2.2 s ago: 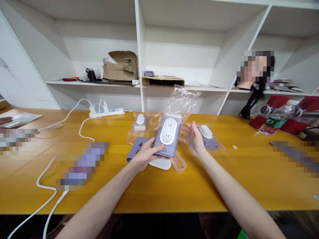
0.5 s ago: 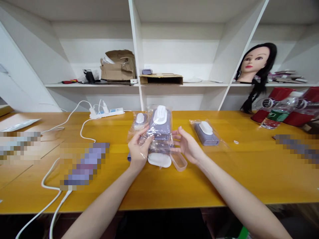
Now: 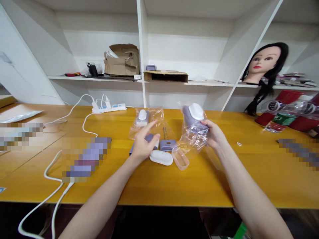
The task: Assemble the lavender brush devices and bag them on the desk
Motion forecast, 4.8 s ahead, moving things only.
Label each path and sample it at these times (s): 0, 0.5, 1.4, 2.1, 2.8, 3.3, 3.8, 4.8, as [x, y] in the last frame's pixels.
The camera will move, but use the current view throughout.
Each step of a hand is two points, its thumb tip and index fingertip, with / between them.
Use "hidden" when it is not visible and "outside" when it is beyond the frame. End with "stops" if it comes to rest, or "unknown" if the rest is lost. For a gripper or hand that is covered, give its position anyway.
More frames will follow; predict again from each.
lavender brush device with white brush head: [194, 118] [187, 132] stops
clear plastic bag: [194, 129] [193, 141] [190, 142] stops
lavender ribbed body shell: [149, 140] [149, 140] [142, 144] [143, 130] [127, 127] [132, 125] [146, 131] [138, 128]
lavender end cap with spring: [167, 145] [167, 145] [166, 145] [169, 138] [171, 141] [167, 164] [158, 156] [159, 145]
left hand: [157, 135]/[157, 122] [148, 127]/[149, 127] [149, 138]/[143, 129] [137, 119]/[146, 119] [114, 123]/[121, 117] [118, 119]/[128, 114] [134, 124]/[147, 118] [145, 131]/[151, 124]
right hand: [201, 123]/[201, 123] [192, 131]/[194, 131] [170, 143]/[169, 141] [172, 139]/[170, 134] [179, 143]/[173, 132] [175, 163]/[164, 153] [165, 157]/[157, 147] [155, 159]/[163, 129]

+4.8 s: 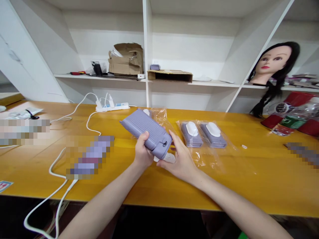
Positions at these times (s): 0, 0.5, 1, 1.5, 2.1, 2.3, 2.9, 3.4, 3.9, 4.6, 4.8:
lavender ribbed body shell: [142, 128] [141, 127] [142, 127] [140, 126] [143, 129] [141, 127] [143, 129] [142, 128] [144, 128] [148, 131] [149, 132]
left hand: [149, 131]/[154, 124] [147, 131]/[151, 122] [147, 128]/[153, 122] [146, 127]/[150, 121] [148, 130]/[154, 122] [146, 129]/[152, 120] [147, 130]/[154, 123] [148, 130]/[154, 122] [150, 134]/[155, 121] [153, 139]/[158, 127] [154, 139]/[159, 128]

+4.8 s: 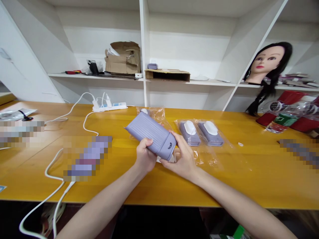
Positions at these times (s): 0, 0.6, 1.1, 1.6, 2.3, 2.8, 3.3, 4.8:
lavender ribbed body shell: [148, 131] [148, 134] [148, 135] [148, 137] [153, 125] [155, 127] [149, 135] [156, 130]
lavender end cap with spring: [167, 146] [168, 148] [168, 149] [170, 152] [165, 144] [169, 146] [169, 151] [172, 153]
left hand: [153, 139]/[158, 128] [154, 142]/[159, 129] [155, 145]/[159, 131] [155, 146]/[157, 131] [158, 129]/[154, 128] [157, 129]/[154, 124] [153, 137]/[154, 125] [156, 129]/[158, 121]
right hand: [162, 157]/[170, 131] [162, 157]/[171, 131] [160, 158]/[171, 133] [160, 160]/[174, 133] [175, 136]/[164, 148] [160, 157]/[169, 133] [156, 163]/[170, 135] [179, 137]/[160, 154]

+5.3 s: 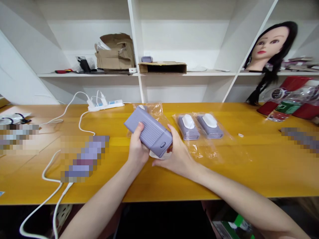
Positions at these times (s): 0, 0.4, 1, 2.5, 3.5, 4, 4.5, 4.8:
lavender ribbed body shell: [145, 127] [148, 133] [147, 135] [147, 128] [168, 122] [168, 121] [182, 127] [182, 126]
lavender end cap with spring: [162, 143] [168, 147] [170, 149] [166, 145] [171, 144] [165, 144] [171, 148] [168, 145]
left hand: [142, 121]/[148, 120] [147, 128]/[148, 127] [148, 133]/[147, 127] [143, 121]/[148, 115] [170, 141]/[163, 125] [166, 146]/[159, 120] [173, 148]/[167, 128] [181, 153]/[168, 126]
right hand: [154, 160]/[167, 124] [157, 156]/[170, 130] [158, 158]/[173, 132] [160, 150]/[165, 142] [173, 129]/[172, 128] [173, 129]/[171, 124] [191, 115]/[180, 115] [184, 120]/[181, 115]

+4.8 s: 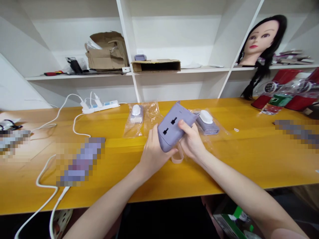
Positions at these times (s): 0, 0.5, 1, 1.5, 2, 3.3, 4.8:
lavender ribbed body shell: [177, 123] [176, 123] [160, 114] [161, 115] [160, 117] [176, 124] [185, 115]
lavender end cap with spring: [164, 143] [165, 142] [159, 138] [159, 138] [158, 139] [167, 148] [167, 143]
left hand: [177, 151]/[163, 125] [174, 148]/[165, 127] [156, 134]/[161, 129] [162, 139]/[154, 122] [161, 139]/[153, 118] [176, 155]/[170, 143] [173, 152]/[168, 139]
right hand: [178, 118]/[176, 113] [165, 125]/[171, 123] [167, 120]/[163, 111] [161, 136]/[161, 126] [161, 132]/[164, 128] [178, 116]/[174, 114] [188, 107]/[180, 108]

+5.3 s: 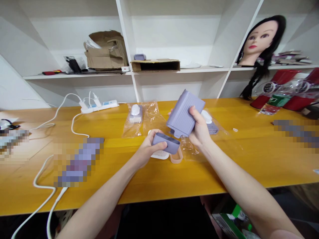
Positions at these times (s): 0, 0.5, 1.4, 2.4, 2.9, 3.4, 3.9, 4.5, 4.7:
lavender ribbed body shell: [185, 114] [191, 111] [174, 117] [170, 119] [169, 120] [168, 121] [165, 124] [162, 127] [168, 130]
lavender end cap with spring: [166, 143] [157, 138] [154, 135] [146, 135] [145, 135] [147, 136] [141, 134] [137, 132] [146, 134]
left hand: [169, 143]/[163, 135] [155, 127]/[161, 127] [143, 123]/[158, 124] [156, 134]/[151, 129] [163, 138]/[154, 127] [144, 128]/[150, 123] [143, 126]/[145, 124] [147, 123]/[144, 124] [141, 121]/[147, 119]
right hand: [191, 105]/[180, 106] [197, 108]/[190, 102] [179, 115]/[179, 111] [175, 119]/[176, 114] [173, 124]/[173, 118] [171, 124]/[174, 119] [166, 128]/[170, 119] [173, 120]/[172, 110] [172, 121]/[173, 113]

